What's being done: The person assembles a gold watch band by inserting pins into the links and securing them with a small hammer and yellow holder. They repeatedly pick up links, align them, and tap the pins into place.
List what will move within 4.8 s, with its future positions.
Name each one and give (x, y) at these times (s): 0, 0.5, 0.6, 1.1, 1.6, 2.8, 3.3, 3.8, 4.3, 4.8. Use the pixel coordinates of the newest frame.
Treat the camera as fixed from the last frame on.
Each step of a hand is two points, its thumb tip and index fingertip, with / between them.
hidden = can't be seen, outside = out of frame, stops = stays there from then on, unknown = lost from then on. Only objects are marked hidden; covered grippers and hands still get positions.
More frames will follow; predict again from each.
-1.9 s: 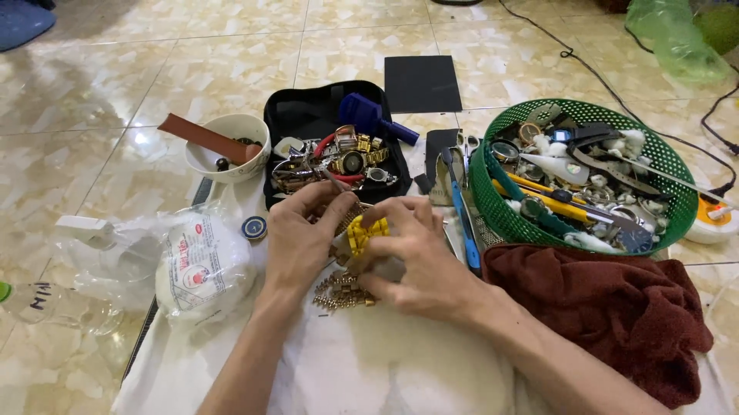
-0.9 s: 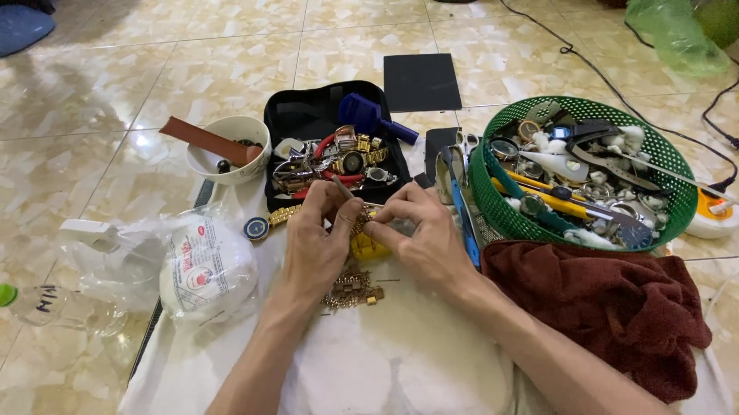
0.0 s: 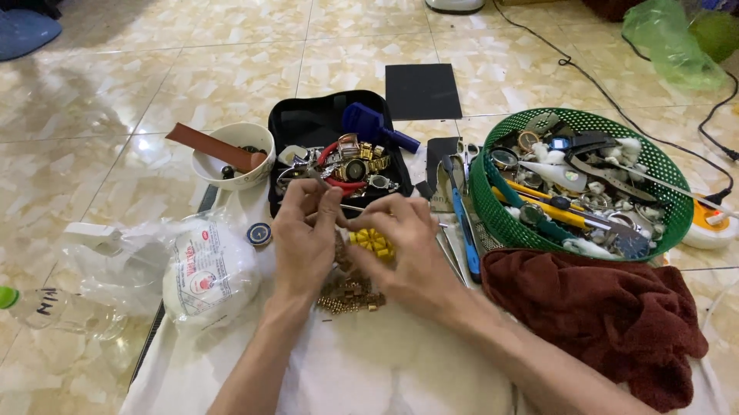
gold link-band watch: (342, 244) (358, 234) (361, 235) (368, 230) (374, 229) (378, 228) (379, 226) (375, 229) stops
thin metal pin punch: (320, 182) (349, 177) (346, 178) (357, 181) (367, 184) (368, 190) (369, 196) (367, 196) (378, 204) (384, 208)
left hand: (335, 188)/(333, 192) (364, 183)/(360, 188) (362, 182)/(356, 189) (373, 188)/(365, 191) (380, 196)/(367, 199) (374, 203)/(377, 193) (375, 200)/(379, 207) (376, 198)/(382, 207) (384, 209)/(386, 207) (385, 214)/(389, 206)
right hand: (352, 248)/(350, 233) (357, 239)/(355, 203) (360, 242)/(361, 211) (379, 231)/(373, 215) (387, 232)/(382, 218) (391, 232)/(399, 216) (389, 232)/(406, 220) (387, 234)/(405, 219) (391, 227)/(407, 216) (393, 224)/(410, 213)

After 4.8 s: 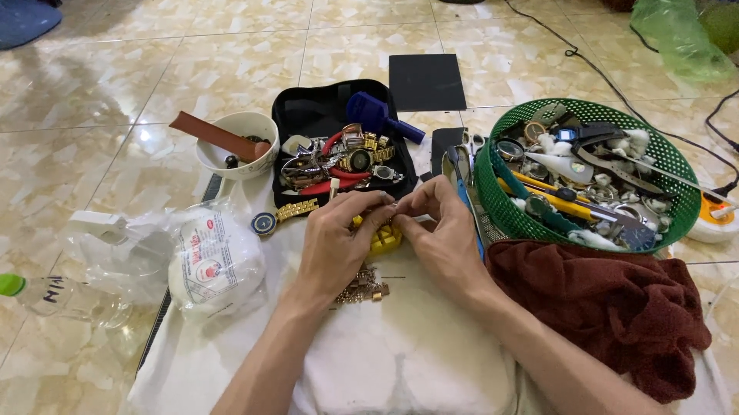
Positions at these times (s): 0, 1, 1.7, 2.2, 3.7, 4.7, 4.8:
small hammer: (335, 187) (403, 198) (423, 180) (458, 161) (452, 177) (409, 210) (409, 210)
right hand: (397, 219)/(414, 208) (436, 201)/(433, 205) (467, 193)/(453, 189) (527, 172)/(515, 171) (510, 177)/(499, 178) (387, 228)/(389, 208) (385, 229)/(388, 209)

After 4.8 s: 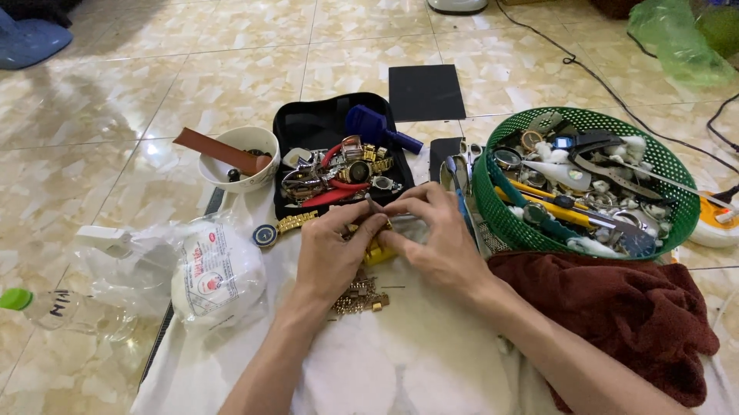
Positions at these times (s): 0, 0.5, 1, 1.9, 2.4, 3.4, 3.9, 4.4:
gold link-band watch: (379, 235) (377, 223) (372, 224) (353, 223) (355, 241) (360, 237) stops
thin metal pin punch: (371, 203) (362, 196) (353, 194) (339, 192) hidden hidden (361, 190) (347, 194)
left hand: (384, 217)/(384, 208) (377, 212)/(378, 206) (372, 205)/(375, 202) (358, 202)/(355, 198) (360, 199)/(358, 203) (374, 193)/(368, 189) (363, 192)/(357, 192) (350, 196)/(355, 206)
right hand: (380, 237)/(383, 217) (377, 232)/(379, 227) (374, 231)/(382, 231) (368, 240)/(373, 234) (369, 245)/(370, 244) (371, 240)/(362, 209) (375, 237)/(365, 223) (374, 241)/(370, 228)

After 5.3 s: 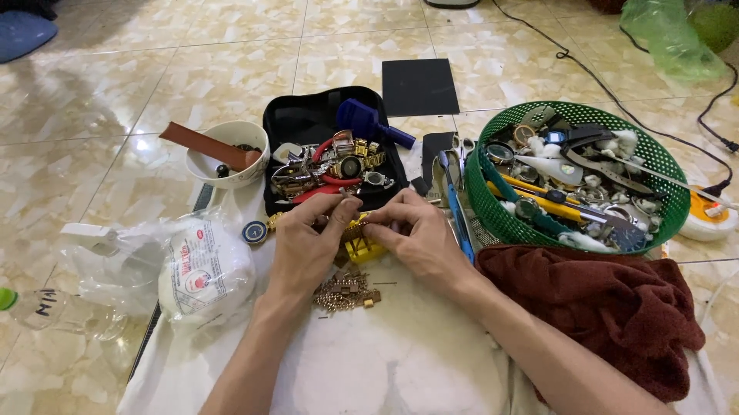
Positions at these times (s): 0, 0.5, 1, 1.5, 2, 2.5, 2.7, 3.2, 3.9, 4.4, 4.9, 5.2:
small hammer: hidden hidden hidden hidden hidden (384, 209) (384, 212) (395, 182) (406, 183) (408, 184) (405, 183) (400, 190)
thin metal pin punch: (349, 198) (349, 199) (348, 198) (353, 202) (356, 203) (362, 202) stops
left hand: (355, 199)/(360, 207) (354, 201)/(357, 208) (355, 203)/(359, 207) (363, 207)/(364, 212) (360, 209)/(362, 213) (366, 208)/(369, 210) (368, 209)/(371, 213) (371, 211)/(373, 211) stops
right hand: (368, 233)/(364, 222) (366, 231)/(365, 219) (369, 233)/(363, 220) (369, 235)/(363, 222) (369, 234)/(361, 221) (401, 214)/(392, 206) (398, 211)/(396, 212) (419, 181)/(416, 187) (434, 180)/(431, 193) (441, 179)/(435, 188) (440, 175)/(431, 185) (431, 183)/(425, 191)

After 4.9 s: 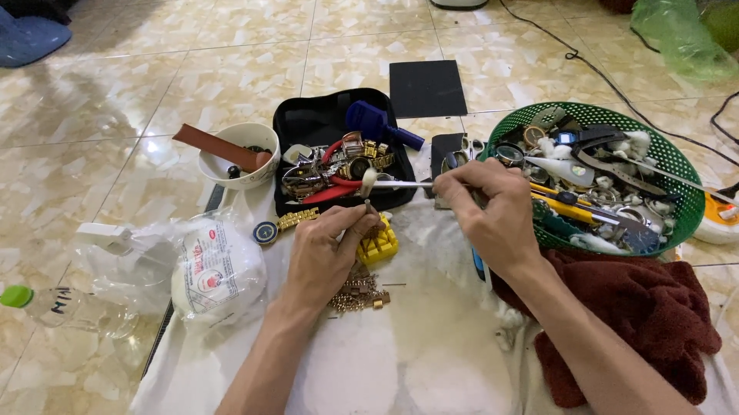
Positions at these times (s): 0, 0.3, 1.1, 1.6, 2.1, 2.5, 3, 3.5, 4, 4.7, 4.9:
gold link-band watch: (371, 235) (371, 236) (371, 236) (371, 236) (369, 237) (370, 237) (369, 238) (361, 234) (349, 225) (332, 225) (337, 224)
small hammer: (410, 184) (405, 192) (415, 181) (415, 180) (415, 180) (412, 191) (413, 186) (391, 208) (365, 211) stops
thin metal pin punch: (368, 206) (368, 208) (369, 209) (369, 208) (370, 208) (370, 211) (369, 211) (354, 201) (327, 190) (309, 185) (313, 186)
left hand: (377, 213)/(383, 210) (376, 215)/(382, 212) (376, 216)/(382, 213) (376, 217)/(384, 212) (375, 217)/(383, 213) (377, 218)/(385, 214) (375, 221)/(382, 216) (372, 218)/(374, 209) (348, 199)/(352, 192) (331, 188)/(330, 182) (335, 190)/(335, 182)
right hand: (445, 177)/(436, 187) (436, 185)/(430, 193) (446, 175)/(433, 187) (445, 173)/(434, 189) (445, 172)/(434, 192) (438, 181)/(433, 199) (444, 177)/(434, 194) (409, 197)/(398, 199) (384, 224)/(377, 217) (361, 272)/(356, 271) (362, 223)/(365, 220)

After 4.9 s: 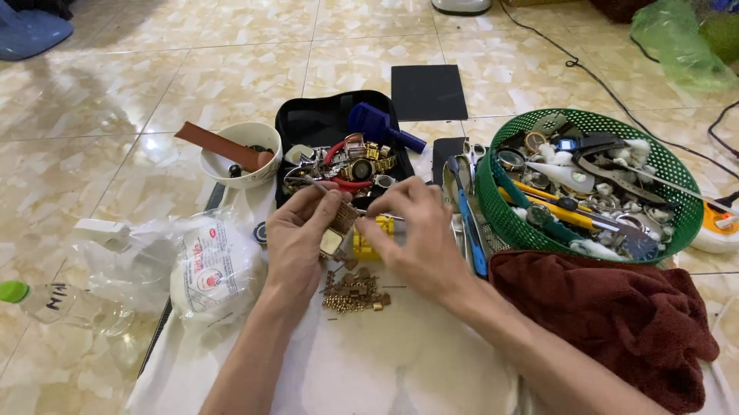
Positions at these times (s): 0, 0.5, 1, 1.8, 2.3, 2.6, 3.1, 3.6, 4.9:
gold link-band watch: (339, 225) (344, 233) (344, 239) (353, 227) (363, 228) stops
thin metal pin punch: (316, 186) (327, 195) (334, 192) hidden hidden hidden (357, 197) stops
left hand: (338, 190)/(338, 183) (349, 199)/(341, 200) (360, 203)/(350, 201) (336, 191)/(343, 196) (345, 192)/(348, 199) (344, 192)/(350, 199) (369, 205)/(367, 197) (367, 204)/(369, 202) (367, 201)/(376, 204)
right hand: (364, 224)/(368, 221) (358, 234)/(364, 241) (354, 234)/(357, 225) (371, 227)/(370, 217) (381, 229)/(380, 220) (382, 232)/(380, 226) stops

